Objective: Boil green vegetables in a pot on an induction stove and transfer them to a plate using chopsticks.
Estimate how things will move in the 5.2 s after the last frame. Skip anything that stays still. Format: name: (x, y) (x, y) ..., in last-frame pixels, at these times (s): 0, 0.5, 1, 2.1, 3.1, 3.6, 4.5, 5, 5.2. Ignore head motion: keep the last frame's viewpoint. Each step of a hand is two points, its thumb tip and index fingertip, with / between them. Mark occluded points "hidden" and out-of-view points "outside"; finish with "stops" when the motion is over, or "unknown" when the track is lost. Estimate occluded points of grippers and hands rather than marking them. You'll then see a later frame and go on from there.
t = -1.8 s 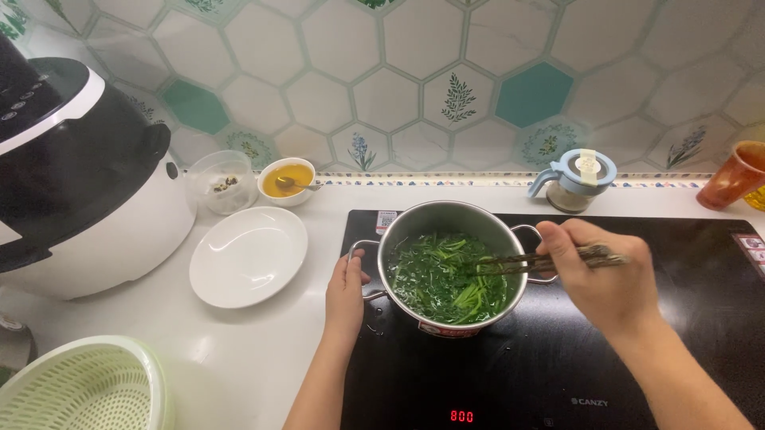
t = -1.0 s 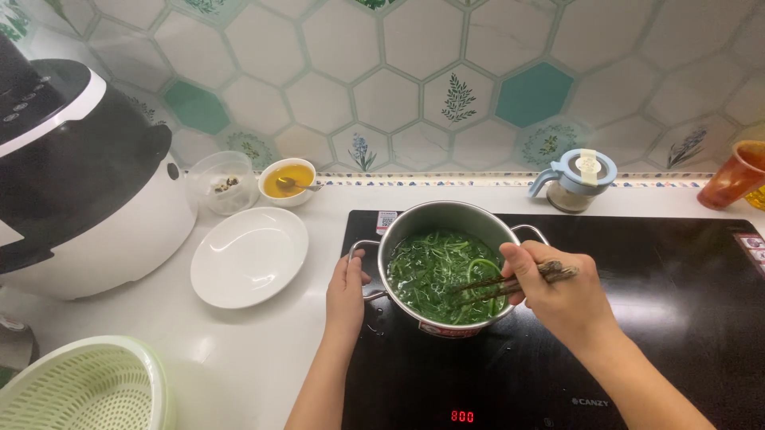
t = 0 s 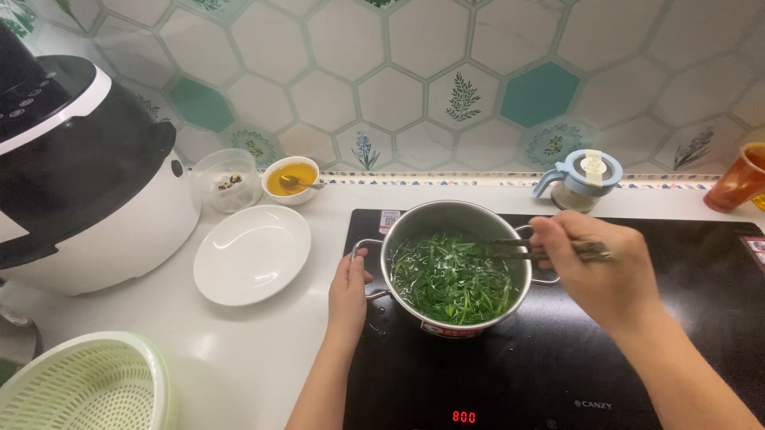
pair of dark wooden chopsticks: (544, 250) (544, 252) (532, 266) (516, 271) (529, 272) (502, 301) (536, 262) (536, 258) (538, 266)
bunch of leafy green vegetables: (452, 279) (451, 280) (436, 273) (438, 282) (435, 276) (430, 275) (441, 279) stops
left hand: (356, 260)/(367, 252) (356, 260)/(367, 251) (352, 259)/(368, 273) (358, 261)/(373, 261) (356, 261)/(372, 261) (356, 261)/(372, 261) (356, 261)/(372, 262) (355, 260)/(371, 261) (358, 260)/(360, 256)
right hand: (539, 226)/(534, 243) (547, 225)/(541, 250) (544, 244)/(538, 261) (501, 258)/(504, 259) (535, 243)/(530, 259) (511, 268)/(502, 295) (552, 238)/(539, 258) (568, 227)/(536, 248) (588, 238)/(542, 261)

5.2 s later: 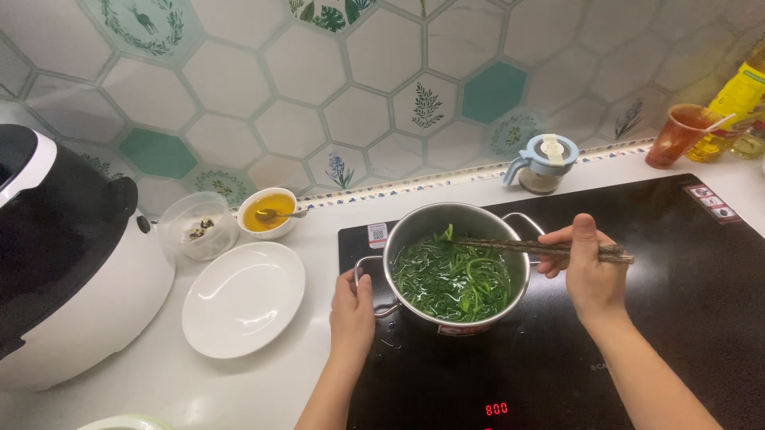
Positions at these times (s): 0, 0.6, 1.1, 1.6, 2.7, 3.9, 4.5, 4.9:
pair of dark wooden chopsticks: (543, 248) (522, 275) (525, 275) (523, 275) (516, 272) (535, 270) (529, 268) (506, 278)
left hand: (364, 279)/(363, 275) (404, 256)/(401, 251) (414, 259)/(412, 250) (408, 261)/(408, 255) (364, 287)/(367, 281) (364, 288)/(371, 286) stops
right hand: (585, 215)/(543, 243) (565, 248)/(518, 275) (559, 251)/(521, 275) (555, 253)/(517, 277) (504, 278)/(500, 272) (533, 248)/(540, 276) (523, 249)/(535, 275) (497, 278)/(494, 282)

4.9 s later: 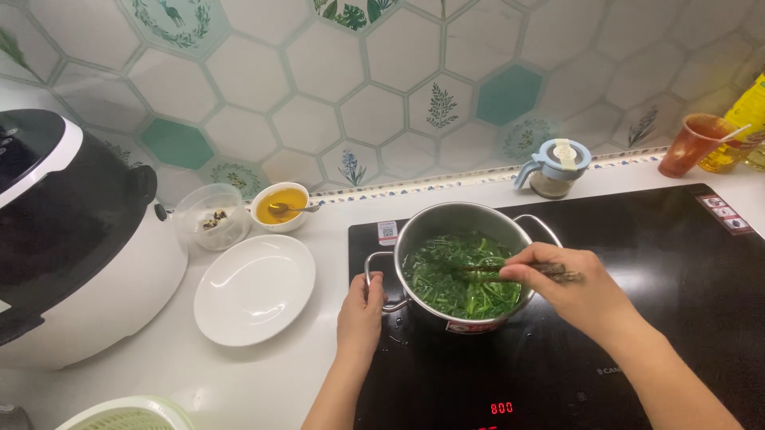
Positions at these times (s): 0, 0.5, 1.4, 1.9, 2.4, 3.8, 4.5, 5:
pair of dark wooden chopsticks: (518, 274) (522, 267) (554, 256) (555, 263) (574, 261) (558, 259) (517, 262) (536, 260)
left hand: (376, 280)/(383, 281) (377, 279)/(384, 280) (376, 280)/(383, 280) (376, 280)/(383, 280) (376, 280)/(384, 280) (357, 304)/(372, 306) (367, 277)/(379, 275) (367, 278)/(379, 276)
right hand: (509, 273)/(505, 278) (505, 258)/(510, 273) (570, 223)/(560, 249) (572, 225)/(560, 255) (604, 217)/(584, 251) (570, 232)/(560, 250) (501, 258)/(504, 268) (539, 224)/(533, 254)

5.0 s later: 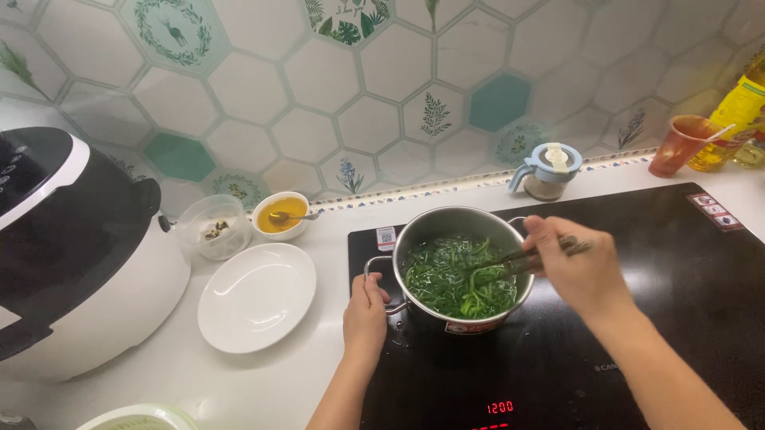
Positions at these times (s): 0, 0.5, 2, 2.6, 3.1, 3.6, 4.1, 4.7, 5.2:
pair of dark wooden chopsticks: (528, 258) (525, 271) (536, 243) (497, 271) (538, 256) (558, 228) (573, 224) (577, 235) (523, 264)
bunch of leafy green vegetables: (460, 278) (459, 279) (457, 281) (457, 279) (454, 281) (452, 256) (466, 267) (465, 276) (461, 279)
right hand: (530, 223)/(526, 253) (531, 241)/(523, 265) (543, 201)/(544, 215) (481, 241)/(493, 272) (589, 206)/(549, 240) (639, 187)/(594, 220) (615, 174)/(581, 214) (581, 173)/(575, 221) (523, 214)/(516, 258)

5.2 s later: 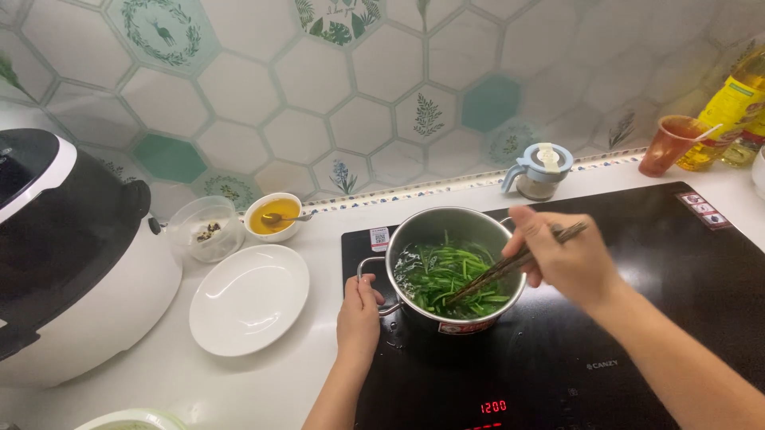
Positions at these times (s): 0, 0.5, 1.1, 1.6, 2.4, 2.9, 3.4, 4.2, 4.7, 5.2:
pair of dark wooden chopsticks: (514, 263) (498, 256) (518, 265) (500, 275) (496, 275) (515, 261) (490, 266) (537, 234) (495, 252) (509, 247)
right hand: (514, 213)/(507, 257) (490, 227)/(493, 259) (516, 245)/(518, 264) (480, 282)/(491, 287) (492, 264)/(487, 272) (512, 244)/(516, 262) (487, 242)/(491, 268) (536, 183)/(536, 222) (491, 219)/(491, 249) (502, 216)/(505, 242)

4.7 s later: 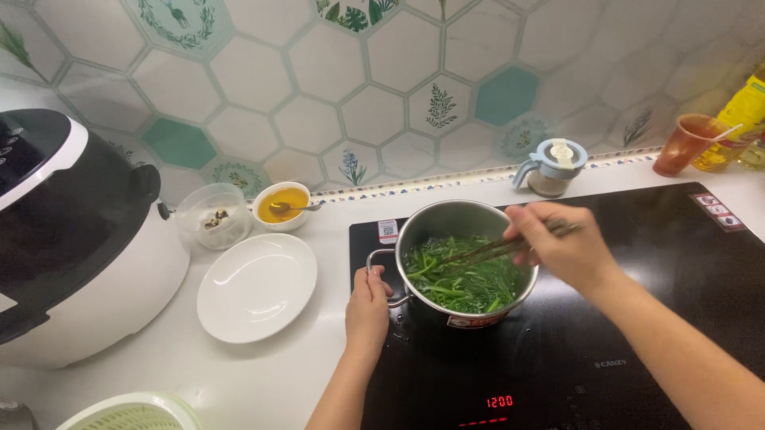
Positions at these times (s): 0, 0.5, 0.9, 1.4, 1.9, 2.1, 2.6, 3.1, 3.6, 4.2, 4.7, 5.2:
pair of dark wooden chopsticks: (509, 245) (524, 240) (498, 260) (507, 257) (534, 236) (504, 266) (518, 267) (533, 264) (532, 246) (497, 258) (513, 258) (523, 232)
right hand: (507, 211)/(505, 242) (518, 209)/(519, 236) (487, 258)/(497, 266) (508, 247)/(510, 258) (522, 220)/(525, 234) (494, 257)/(499, 273) (512, 247)/(517, 271) (528, 245)/(535, 270) (516, 236)/(515, 246) (487, 266)/(487, 268) (504, 253)/(505, 266) (514, 224)/(520, 239)

